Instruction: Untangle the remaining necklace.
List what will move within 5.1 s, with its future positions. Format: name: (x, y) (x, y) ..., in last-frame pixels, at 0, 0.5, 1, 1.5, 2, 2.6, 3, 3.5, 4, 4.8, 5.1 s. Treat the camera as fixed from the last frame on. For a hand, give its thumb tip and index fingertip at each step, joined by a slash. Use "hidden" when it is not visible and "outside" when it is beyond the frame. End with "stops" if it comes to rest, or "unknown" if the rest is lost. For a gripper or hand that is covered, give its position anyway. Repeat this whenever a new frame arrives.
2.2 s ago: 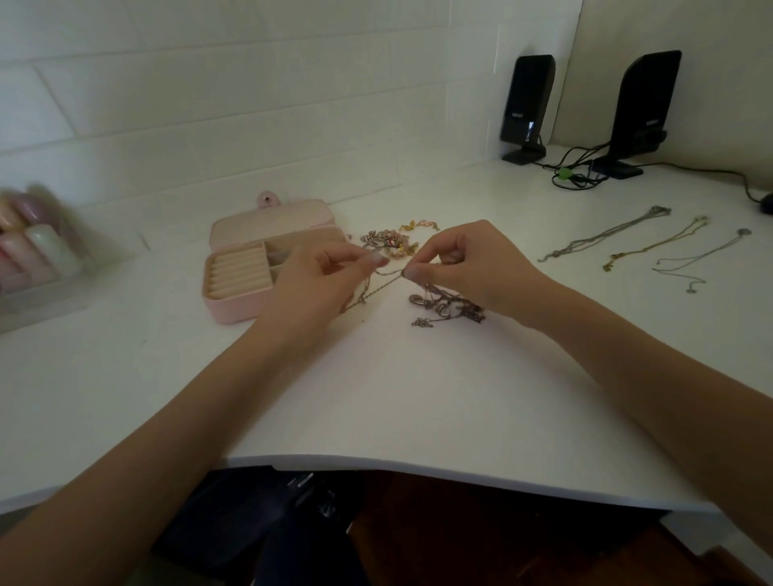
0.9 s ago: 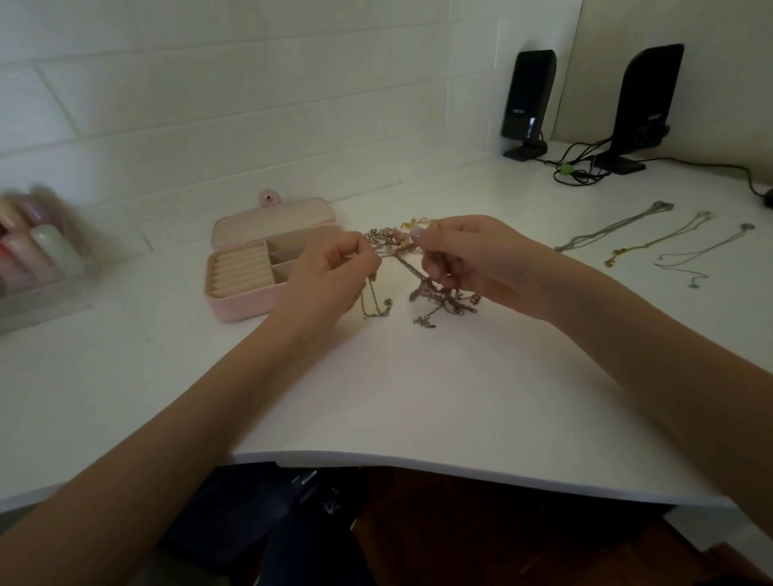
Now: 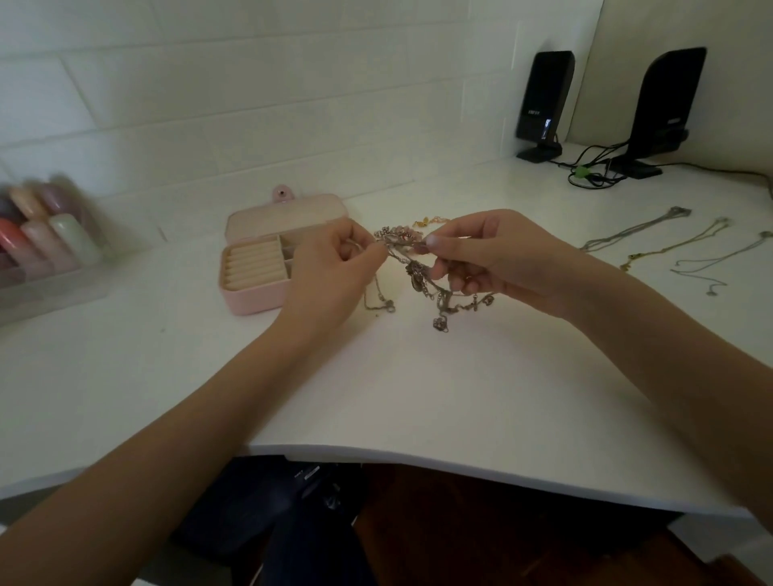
tangled bunch of necklaces: (435, 288) (445, 295) (453, 293) (478, 273) (493, 259) (473, 274) (473, 261) (480, 271) (482, 279) (457, 277) (463, 272)
thin silver chain necklace: (379, 297) (379, 302) (400, 256) (408, 255) (414, 277) (393, 315) (388, 318) (375, 321) stops
left hand: (377, 245)/(375, 252) (379, 256)/(374, 264) (392, 255)/(386, 271) (363, 233)/(366, 257) (370, 293)/(357, 311) (462, 265)/(462, 252) (462, 271)/(462, 267) (426, 229)/(426, 236) (436, 235)/(444, 249) (437, 247)/(458, 242) (431, 243)/(455, 235)
right hand: (423, 248)/(417, 256) (417, 253)/(420, 264) (432, 225)/(431, 248) (503, 178)/(492, 204) (505, 161)/(500, 194) (473, 170)/(467, 206) (496, 153)/(484, 191) (470, 210)/(475, 240) (474, 219)/(486, 240) (442, 257)/(450, 263) (456, 234)/(462, 248)

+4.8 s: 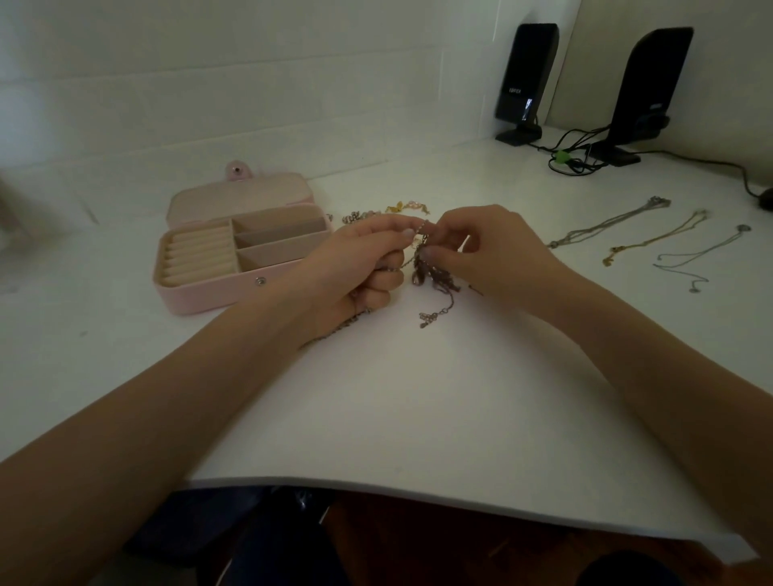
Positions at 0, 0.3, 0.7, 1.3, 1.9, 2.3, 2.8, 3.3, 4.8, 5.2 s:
tangled bunch of necklaces: (432, 272) (440, 265) (431, 266) (438, 275) (460, 275) (459, 274) (480, 278) (489, 283) (502, 275) (482, 281)
thin silver chain necklace: (344, 324) (338, 326) (337, 326) (333, 325) (341, 319) (345, 319) (344, 319) (346, 318) (336, 302) (349, 304)
left hand: (412, 237)/(434, 233) (405, 233)/(431, 225) (416, 244)/(429, 236) (394, 244)/(408, 217) (393, 224)/(413, 194) (395, 224)/(429, 200) (380, 227)/(408, 195) (389, 222)/(418, 190) (350, 210)/(372, 166) (378, 209)/(409, 168)
right hand: (416, 249)/(425, 255) (433, 223)/(439, 239) (448, 203)/(452, 210) (469, 177)/(439, 154) (436, 228)/(464, 262) (416, 223)/(420, 236) (479, 153)/(465, 179) (448, 211)/(457, 243) (573, 124)/(577, 131) (395, 228)/(410, 230)

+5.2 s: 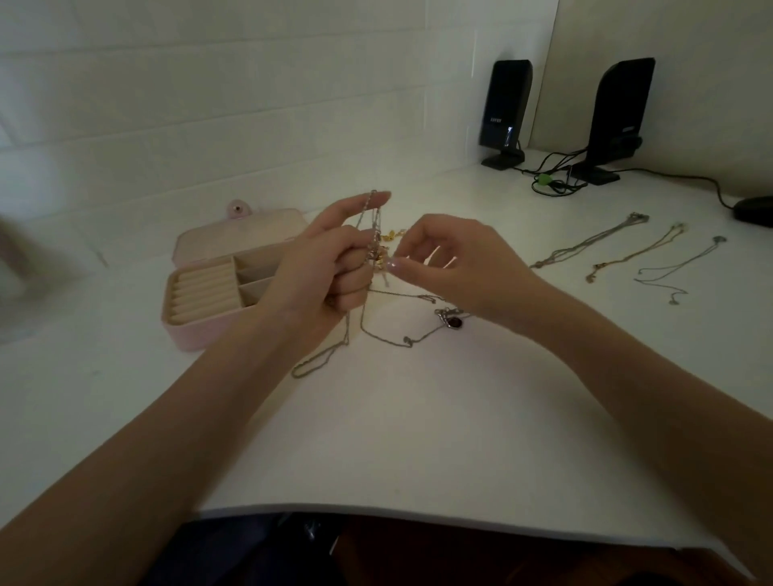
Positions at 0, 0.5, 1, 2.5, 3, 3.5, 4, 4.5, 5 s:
tangled bunch of necklaces: (452, 314) (452, 314) (452, 314) (486, 302) stops
thin silver chain necklace: (345, 332) (352, 333) (344, 331) (328, 324) (311, 330) (344, 333) (378, 212) (388, 222) (385, 223)
left hand: (368, 243)/(395, 204) (379, 251)/(406, 214) (360, 248)/(383, 207) (333, 231)/(347, 188) (317, 230)/(328, 186) (380, 240)/(415, 208) (360, 231)/(383, 208) (342, 202)/(355, 235) (331, 204)/(341, 228)
right hand: (384, 259)/(399, 260) (408, 236)/(408, 246) (451, 205)/(440, 198) (474, 247)/(495, 255) (508, 245)/(503, 241) (388, 271)/(384, 265) (424, 226)/(413, 231) (441, 223)/(437, 235) (436, 223)/(427, 227)

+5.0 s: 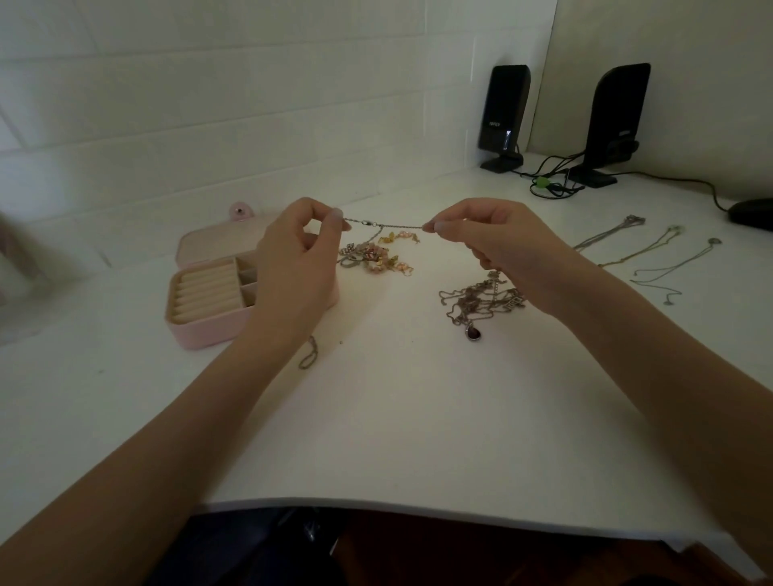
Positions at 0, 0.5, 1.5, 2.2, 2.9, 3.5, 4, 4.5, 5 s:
thin silver chain necklace: (384, 225) (388, 280) (345, 323) (326, 333) (367, 302) (438, 208) (446, 231) (500, 243) (762, 310)
left hand: (331, 206)/(341, 229) (352, 228)/(349, 263) (348, 218)/(340, 247) (324, 207)/(325, 237) (376, 219)/(379, 242) (401, 241)/(384, 272) (380, 236)/(371, 258) (437, 298)/(423, 289) (763, 347)/(734, 355)
right hand: (435, 224)/(425, 228) (436, 213)/(421, 221) (428, 227)/(445, 242) (498, 173)/(507, 187) (379, 263)/(384, 264) (485, 153)/(474, 173) (546, 142)/(529, 160) (608, 163)/(596, 172) outside

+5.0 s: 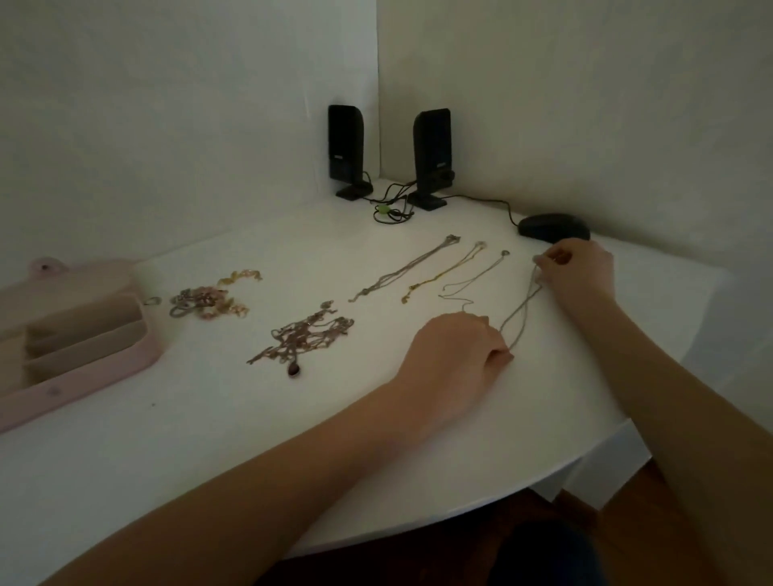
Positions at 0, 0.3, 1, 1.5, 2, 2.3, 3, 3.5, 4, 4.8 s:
tangled bunch of necklaces: (304, 338) (304, 338) (321, 334) (193, 398) (122, 428) (76, 435) (53, 437) (124, 389) (100, 406) (81, 438)
silver nameplate necklace: hidden hidden hidden hidden hidden hidden (126, 338) (168, 277) (148, 317) (142, 273)
left hand: (508, 343)/(498, 350) (517, 339)/(518, 302) (326, 348)/(310, 303) (194, 421)/(180, 343) (110, 469)/(108, 379) (72, 480)/(63, 396) (61, 446)/(22, 407) (106, 315)/(106, 337) (36, 295)/(64, 327) outside/(130, 340)
right hand: (537, 253)/(541, 256) (533, 246)/(537, 246) (363, 242)/(362, 230) (180, 377)/(174, 352) (133, 431)/(150, 412) (94, 451)/(91, 436) (134, 294)/(134, 310) (197, 256)/(189, 272) (158, 337)/(169, 346) (154, 276)/(170, 328)

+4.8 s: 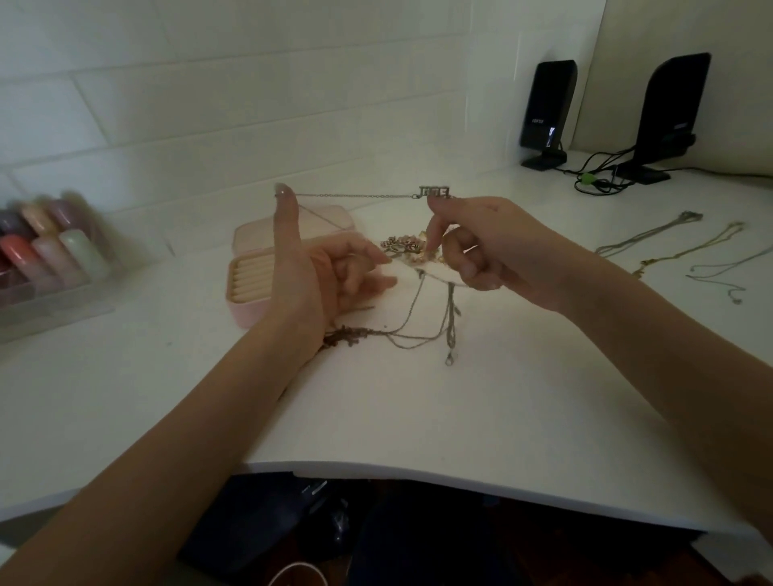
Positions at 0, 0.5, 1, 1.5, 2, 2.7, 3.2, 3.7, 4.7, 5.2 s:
tangled bunch of necklaces: (347, 336) (399, 352) (329, 341) (322, 335) (322, 335) (396, 325) (408, 324) (370, 330) (370, 330) hidden
silver nameplate necklace: (417, 196) (450, 169) (489, 150) (446, 194) (439, 244) (485, 247) (520, 169) (443, 276) (395, 333) (451, 276)
left hand: (286, 187)/(390, 259) (329, 192)/(439, 277) (334, 189)/(404, 285) (306, 170)/(324, 269) (308, 170)/(297, 261) (409, 290)/(352, 296) (428, 261)/(431, 294) (384, 274)/(373, 300) (394, 247)/(402, 271) (409, 297)/(407, 296)
right hand: (426, 200)/(431, 252) (454, 160)/(443, 240) (488, 156)/(484, 221) (447, 187)/(439, 290) (433, 249)/(445, 269) (512, 135)/(479, 201) (500, 143)/(464, 133) (476, 234)/(463, 225) (386, 346)/(402, 335) (440, 250)/(451, 255)

